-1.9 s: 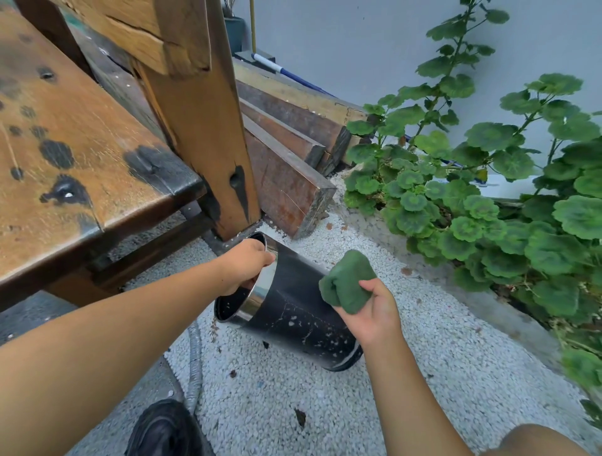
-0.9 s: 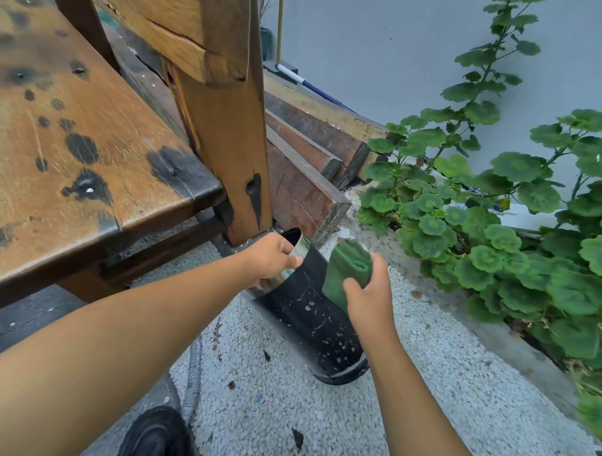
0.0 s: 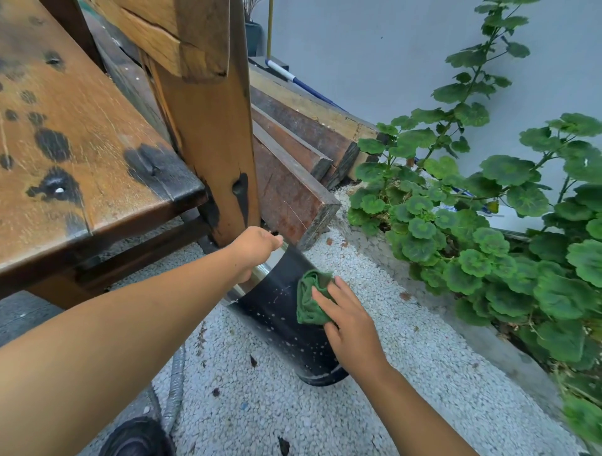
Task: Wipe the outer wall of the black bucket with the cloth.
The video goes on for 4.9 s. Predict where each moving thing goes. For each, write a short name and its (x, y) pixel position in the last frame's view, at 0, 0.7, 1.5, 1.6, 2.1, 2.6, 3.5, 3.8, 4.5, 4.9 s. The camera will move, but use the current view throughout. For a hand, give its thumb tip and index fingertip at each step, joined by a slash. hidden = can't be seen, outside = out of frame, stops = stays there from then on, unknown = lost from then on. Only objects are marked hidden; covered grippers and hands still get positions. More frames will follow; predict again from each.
black bucket with silver rim: (292, 315) (300, 315) (297, 299) (298, 300) (302, 299) (278, 340) (266, 334) (269, 329) (262, 331) (270, 323)
green cloth: (313, 297) (359, 323) (311, 304) (326, 319) (345, 339) (325, 267) (316, 356) (324, 356) (266, 301) (294, 362)
left hand: (282, 237)/(285, 239) (305, 258)/(295, 252) (297, 230)/(291, 238) (293, 234)/(288, 243) (276, 256)/(255, 263) (301, 258)/(282, 269) (280, 250)/(269, 263) (262, 254)/(274, 248) (266, 255)/(271, 254) (271, 258)/(279, 255)
right hand: (330, 318)/(314, 287) (370, 345)/(354, 317) (328, 330)/(310, 309) (342, 354)/(322, 325) (368, 376)/(343, 344) (339, 291)/(332, 263) (331, 386)/(316, 363) (343, 372)/(323, 352) (287, 322)/(271, 310) (313, 385)/(294, 373)

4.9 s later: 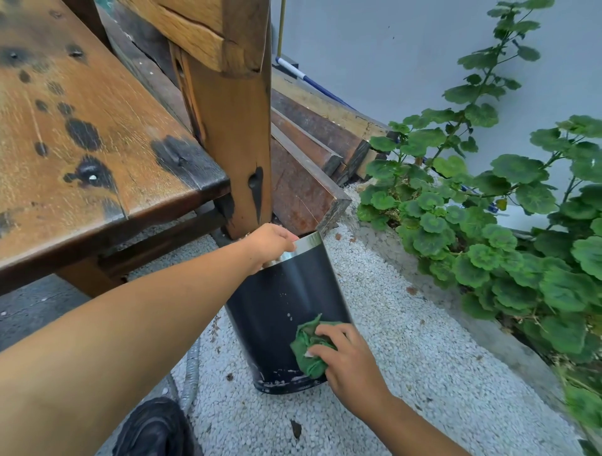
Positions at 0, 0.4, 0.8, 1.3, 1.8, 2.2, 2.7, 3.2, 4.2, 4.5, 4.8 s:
black bucket with silver rim: (288, 308) (289, 316) (284, 314) (285, 303) (285, 312) (277, 312) (289, 316) (284, 315) (317, 305) (313, 302) (313, 295)
green cloth: (310, 346) (294, 289) (265, 296) (301, 346) (359, 292) (338, 300) (342, 311) (319, 368) (360, 310) (360, 314) (337, 358)
left hand: (289, 247)/(298, 245) (286, 220)/(290, 239) (282, 242)/(283, 242) (276, 243)/(266, 248) (273, 242)/(261, 251) (267, 244)/(254, 251) (286, 248)/(272, 260) (274, 243)/(261, 259) (299, 248)/(281, 256) (306, 236)/(289, 242) (301, 235)/(284, 239)
right hand: (328, 367)/(311, 356) (319, 298)/(293, 283) (284, 309)/(272, 301) (318, 358)/(302, 351) (376, 306)/(363, 287) (348, 293)/(344, 310) (338, 296)/(350, 298) (307, 360)/(341, 347) (362, 283)/(362, 300) (373, 306)/(376, 301) (338, 354)/(365, 342)

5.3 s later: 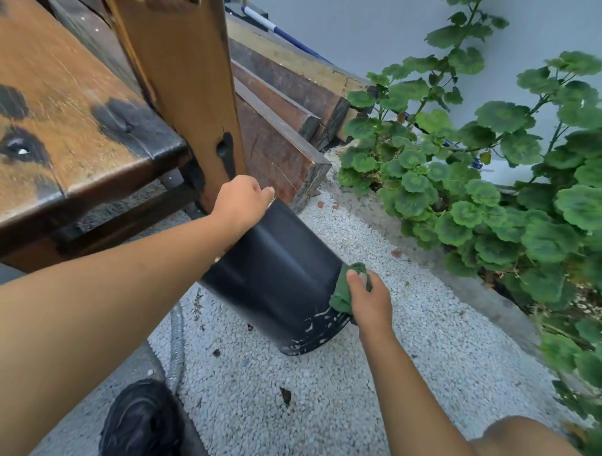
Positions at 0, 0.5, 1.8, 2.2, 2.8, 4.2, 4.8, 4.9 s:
black bucket with silver rim: (278, 275) (285, 279) (269, 286) (285, 289) (280, 284) (276, 278) stops
green cloth: (346, 287) (346, 263) (334, 284) (335, 294) (322, 334) (344, 271) (324, 320) (320, 327)
left hand: (268, 187)/(254, 204) (276, 213)/(254, 229) (272, 217)/(244, 218) (291, 223)/(276, 221) (282, 209)/(265, 212) (270, 206)/(258, 220) (268, 201)/(257, 211) (269, 201)/(254, 207)
right hand: (352, 271)/(351, 273) (349, 250)/(353, 253) (331, 269)/(344, 278) (338, 281)/(353, 289) (320, 324)/(334, 326) (349, 258)/(359, 270) (316, 314)/(335, 313) (311, 323)/(328, 321)

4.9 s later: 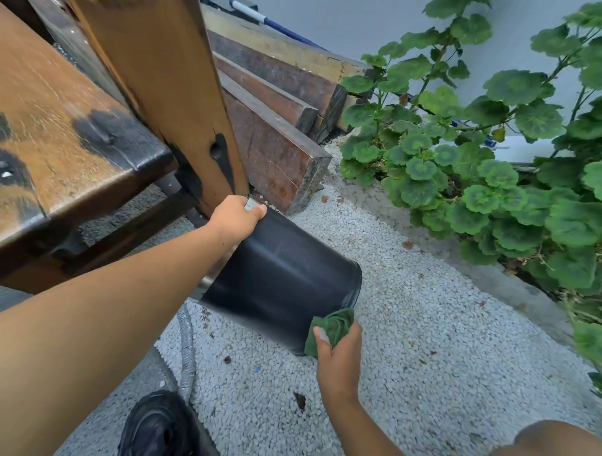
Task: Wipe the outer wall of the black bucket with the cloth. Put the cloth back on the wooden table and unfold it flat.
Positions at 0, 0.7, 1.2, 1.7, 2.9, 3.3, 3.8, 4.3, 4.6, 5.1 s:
black bucket with silver rim: (279, 279) (303, 282) (312, 295) (325, 297) (292, 280) (287, 239) (287, 242) (292, 239) stops
green cloth: (329, 330) (347, 358) (349, 238) (383, 247) (357, 248) (343, 211) (344, 215) (390, 72) hidden hidden
left hand: (265, 203)/(251, 210) (285, 282)/(290, 235) (313, 309)/(298, 292) (274, 312)/(275, 301) (226, 249)/(227, 240) (222, 214)/(225, 207) (217, 224)/(222, 192) outside/(332, 83) unknown
right hand: (319, 327)/(338, 323) (329, 347)/(328, 339) (336, 221)/(366, 226) (381, 251)/(398, 235) (353, 251)/(364, 243) (339, 213)/(354, 196) (336, 214)/(352, 204) (325, 22)/(362, 48) unknown

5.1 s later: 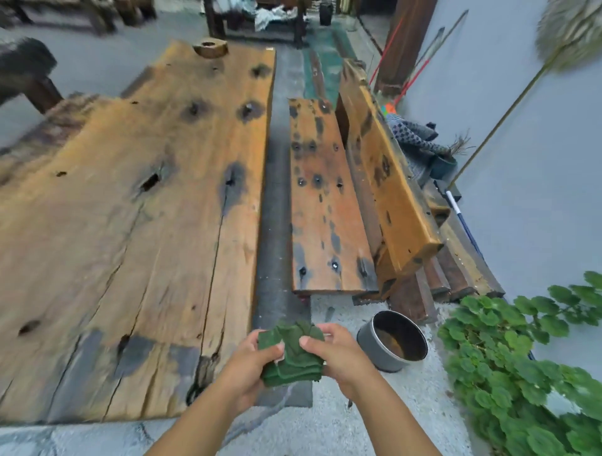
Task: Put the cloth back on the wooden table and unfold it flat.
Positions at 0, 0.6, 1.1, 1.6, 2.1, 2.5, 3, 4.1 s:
green cloth: (292, 354) (129, 338) (169, 343) (168, 348) (167, 339) (172, 337) (172, 327) (186, 330)
left hand: (286, 351)/(282, 342) (110, 336)/(126, 325) (147, 348)/(159, 329) (146, 354)/(140, 351) (149, 345)/(163, 320) (151, 324)/(150, 326) (139, 362)/(144, 357) (189, 383)/(204, 362)
right hand: (302, 341)/(306, 337) (160, 325)/(148, 314) (191, 347)/(187, 332) (179, 344)/(185, 351) (189, 318)/(185, 323) (193, 315)/(206, 303) (150, 330)/(168, 326) (225, 333)/(221, 328)

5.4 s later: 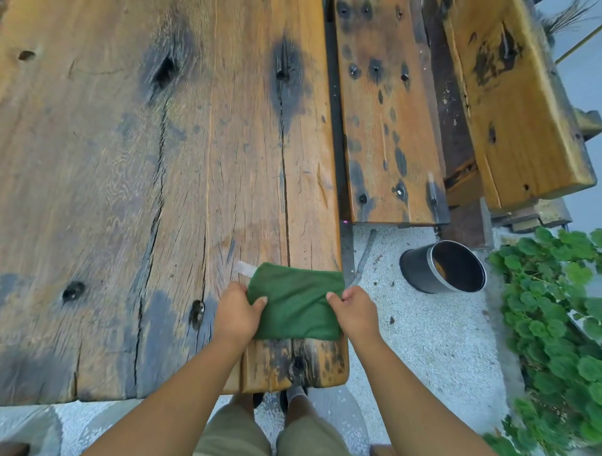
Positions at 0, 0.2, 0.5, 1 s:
green cloth: (296, 302) (296, 302) (272, 285) (250, 279)
left hand: (262, 296)/(248, 294) (260, 293)/(256, 297) (229, 272)/(230, 271) (208, 286)/(205, 254)
right hand: (331, 291)/(343, 301) (326, 295)/(337, 302) (313, 274)/(317, 274) (294, 272)/(302, 260)

